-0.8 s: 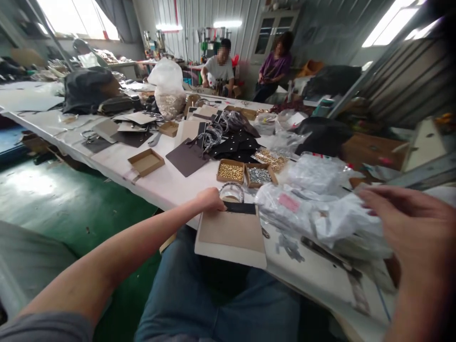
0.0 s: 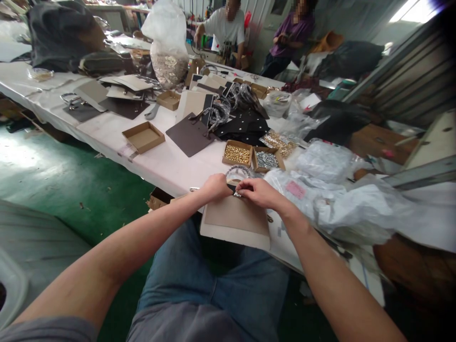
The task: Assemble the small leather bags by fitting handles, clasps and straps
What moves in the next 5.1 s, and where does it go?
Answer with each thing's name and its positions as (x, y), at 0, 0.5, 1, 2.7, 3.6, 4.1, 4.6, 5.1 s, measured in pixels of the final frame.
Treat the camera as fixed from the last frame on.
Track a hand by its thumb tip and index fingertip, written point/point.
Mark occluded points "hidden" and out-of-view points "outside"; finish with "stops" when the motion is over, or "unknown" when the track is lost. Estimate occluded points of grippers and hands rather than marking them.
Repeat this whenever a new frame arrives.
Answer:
long flat metal tool: (333, 246) (333, 246) (333, 246) (333, 246) (333, 246) (322, 231) (342, 233) (274, 189)
right hand: (239, 192)/(236, 193) (238, 192)/(234, 193) (237, 192)/(234, 191) (243, 194)/(238, 193) (244, 195)/(237, 194) (311, 224)/(311, 220) (332, 229)/(330, 219) (281, 165)/(277, 191)

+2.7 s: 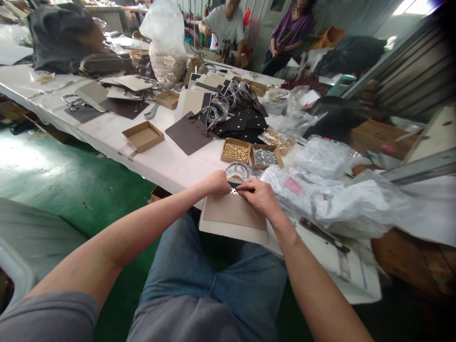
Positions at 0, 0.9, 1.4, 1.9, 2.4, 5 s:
long flat metal tool: (323, 235) (323, 235) (318, 225) (337, 226) (269, 184) (247, 177)
right hand: (240, 190)/(235, 189) (241, 191)/(234, 190) (307, 218)/(307, 215) (327, 223)/(325, 213) (274, 159)/(271, 186) (244, 154)/(248, 175)

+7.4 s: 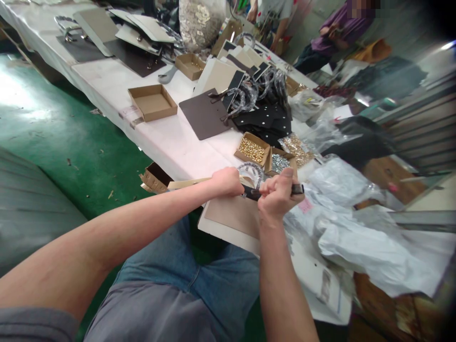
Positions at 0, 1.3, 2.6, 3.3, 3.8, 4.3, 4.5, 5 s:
beige bag panel with black trim and handle: (232, 216) (234, 218) (228, 215) (226, 215) (225, 214) (241, 214) (241, 216) (256, 239)
long flat metal tool: (278, 191) (260, 177) (259, 183) (258, 188) (257, 192) (297, 209) (284, 210) (298, 202)
small silver clasp plate: hidden hidden hidden hidden hidden (247, 193) (251, 195) (257, 211)
left hand: (240, 192)/(235, 182) (244, 189)/(233, 181) (242, 189)/(232, 179) (240, 188)/(231, 178) (241, 190)/(231, 178) (241, 188)/(235, 179) (246, 186)/(239, 179) (262, 212)/(260, 200)
right hand: (289, 167)/(277, 190) (266, 143)/(265, 165) (261, 161)/(256, 181) (267, 167)/(258, 189) (264, 171)/(255, 191) (283, 196)/(289, 212) (266, 202)/(272, 212) (273, 202)/(284, 200)

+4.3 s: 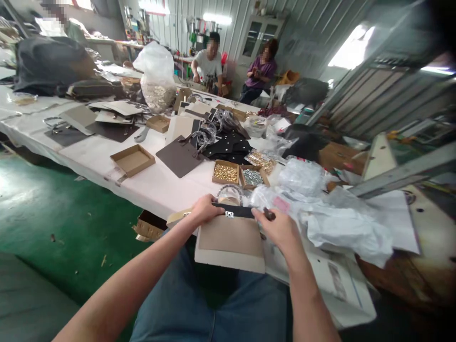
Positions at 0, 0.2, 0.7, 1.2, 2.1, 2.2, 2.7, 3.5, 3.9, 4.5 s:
beige bag panel with black trim and handle: (230, 236) (231, 237) (244, 254) (243, 256) (239, 239) (235, 239) (232, 237) (236, 236) (236, 236) (232, 233)
long flat metal tool: (269, 215) (262, 219) (266, 209) (252, 214) (256, 231) (249, 228) (238, 221) (254, 225) (257, 227) (251, 223)
small silver clasp plate: (229, 214) (232, 214) (238, 227) (230, 236) (225, 228) (225, 227) (225, 227) (226, 227) (225, 228) (222, 226)
left hand: (224, 211)/(217, 204) (225, 208)/(219, 204) (236, 228)/(236, 218) (231, 248)/(233, 233) (226, 238)/(229, 229) stops
right hand: (254, 207)/(265, 219) (246, 216)/(255, 224) (248, 215)/(258, 211) (235, 221)/(241, 204) (267, 212)/(262, 237) (258, 208)/(254, 233) (237, 200)/(239, 224) (278, 206)/(269, 228) (279, 207)/(271, 229) (271, 205)/(266, 227)

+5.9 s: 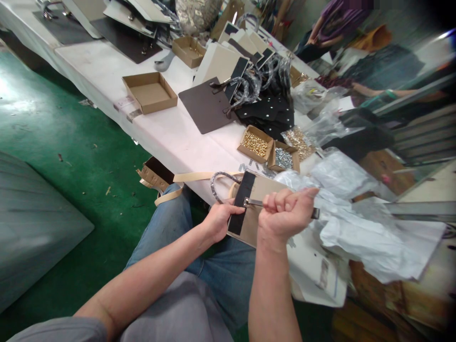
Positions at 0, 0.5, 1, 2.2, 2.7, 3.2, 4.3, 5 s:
long flat metal tool: (282, 208) (275, 201) (269, 197) (273, 197) (271, 194) (282, 200) (286, 200) (279, 207)
right hand: (318, 187)/(290, 210) (297, 175)/(278, 204) (280, 168)/(273, 197) (291, 170)/(277, 199) (278, 167)/(269, 195) (299, 172)/(289, 201) (305, 175)/(292, 202) (297, 183)/(281, 210)

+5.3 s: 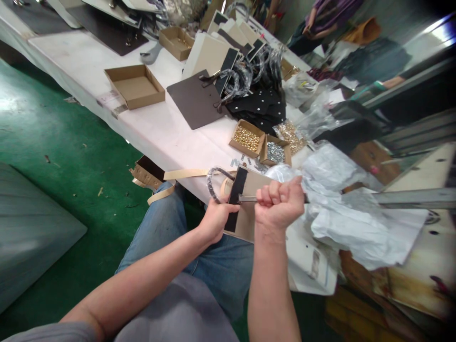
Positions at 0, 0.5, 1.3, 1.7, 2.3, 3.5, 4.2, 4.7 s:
beige bag panel with black trim and handle: (249, 209) (253, 210) (244, 209) (240, 210) (248, 211) (267, 217) (272, 261) (283, 259)
long flat metal tool: (274, 199) (273, 207) (269, 201) (260, 199) (273, 208) (322, 227) (310, 233) hidden
small silver clasp plate: (240, 199) (241, 199) (238, 198) (237, 200) (240, 200) (249, 197) (258, 223) hidden
left hand: (245, 208)/(245, 198) (246, 209)/(245, 202) (242, 209)/(244, 199) (241, 209)/(244, 200) (245, 211)/(247, 198) (252, 207)/(250, 195) (253, 217)/(252, 217) (264, 286)/(296, 261)
right hand: (302, 178)/(286, 204) (309, 197)/(289, 216) (288, 175)/(273, 203) (266, 170)/(255, 199) (284, 182)/(271, 210) (316, 221)/(320, 225) (307, 231)/(304, 226) (301, 268)/(302, 218)

